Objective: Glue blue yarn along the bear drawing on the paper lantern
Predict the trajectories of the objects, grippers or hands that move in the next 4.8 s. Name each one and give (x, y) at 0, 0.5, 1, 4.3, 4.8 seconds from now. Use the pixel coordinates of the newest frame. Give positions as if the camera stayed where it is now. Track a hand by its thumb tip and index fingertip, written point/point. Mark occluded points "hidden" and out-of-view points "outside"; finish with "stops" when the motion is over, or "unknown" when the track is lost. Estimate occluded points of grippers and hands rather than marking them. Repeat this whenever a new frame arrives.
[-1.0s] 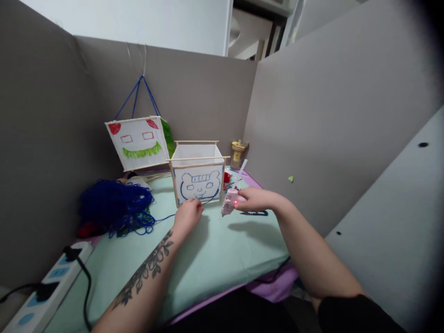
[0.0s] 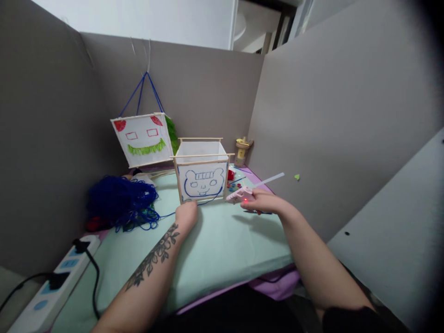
blue yarn strand: (196, 203) (198, 196) stops
left hand: (193, 207)/(194, 207) (195, 201)/(197, 202) (197, 195)/(196, 196) (197, 194)/(197, 193) (197, 194)/(197, 193)
right hand: (242, 207)/(240, 204) (241, 200)/(241, 199) (235, 197)/(238, 198) unknown

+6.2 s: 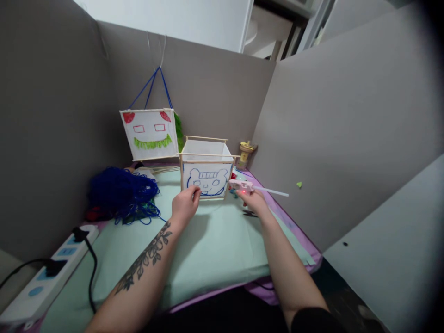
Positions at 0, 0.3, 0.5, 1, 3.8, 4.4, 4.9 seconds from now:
blue yarn strand: (201, 191) (201, 192) (201, 192) (201, 191) (238, 157) (237, 155) (232, 151)
left hand: (199, 192)/(199, 191) (199, 192)/(199, 192) (199, 192)/(199, 191) (199, 192)/(200, 191) (240, 155)/(243, 153) (239, 153)/(240, 148) (232, 148)/(233, 147)

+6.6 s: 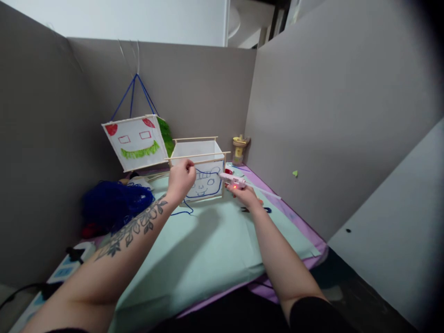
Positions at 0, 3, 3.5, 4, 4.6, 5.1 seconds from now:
pink hot glue gun: (234, 180) hidden (236, 189) (237, 189) (236, 186) (236, 185)
blue yarn strand: (195, 168) (200, 182) (199, 182) (198, 179) (202, 177) (202, 176)
left hand: (191, 167)/(194, 167) (198, 183)/(202, 181) (197, 182)/(201, 180) (191, 188)/(196, 183) (202, 177)/(202, 176) (200, 177)/(200, 176)

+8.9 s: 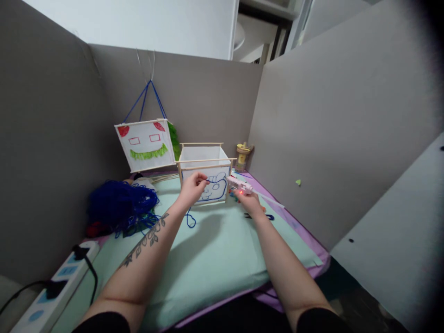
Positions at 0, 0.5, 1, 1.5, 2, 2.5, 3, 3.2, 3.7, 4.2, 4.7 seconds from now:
right hand: (234, 190)/(237, 195) (234, 189)/(237, 194) (233, 188)/(236, 193) (229, 188)/(231, 192) (231, 189)/(233, 192) (229, 188)/(231, 190) (227, 190)/(229, 190) (227, 190)/(229, 191) (226, 191)/(228, 191) (232, 189)/(230, 191) (237, 192)/(240, 199)

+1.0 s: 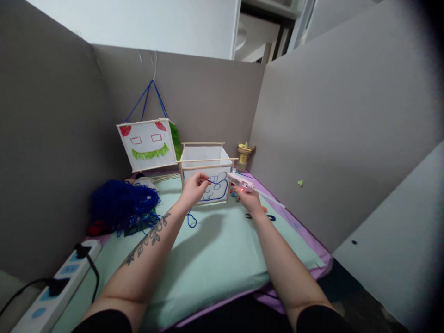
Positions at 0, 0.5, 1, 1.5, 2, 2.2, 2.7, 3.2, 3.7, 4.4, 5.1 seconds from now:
blue yarn strand: (209, 180) (209, 180) (209, 180) (209, 181) (209, 180) (209, 180) (208, 180) (208, 180) (209, 175) (225, 162) (233, 161)
left hand: (208, 183)/(208, 180) (208, 182)/(207, 179) (208, 184)/(208, 180) (208, 183)/(208, 180) (208, 183)/(207, 180) (208, 183)/(207, 180) (208, 182)/(207, 180) (207, 182)/(207, 179) (208, 175)/(209, 174) (224, 161)/(229, 162) (231, 160)/(235, 161)

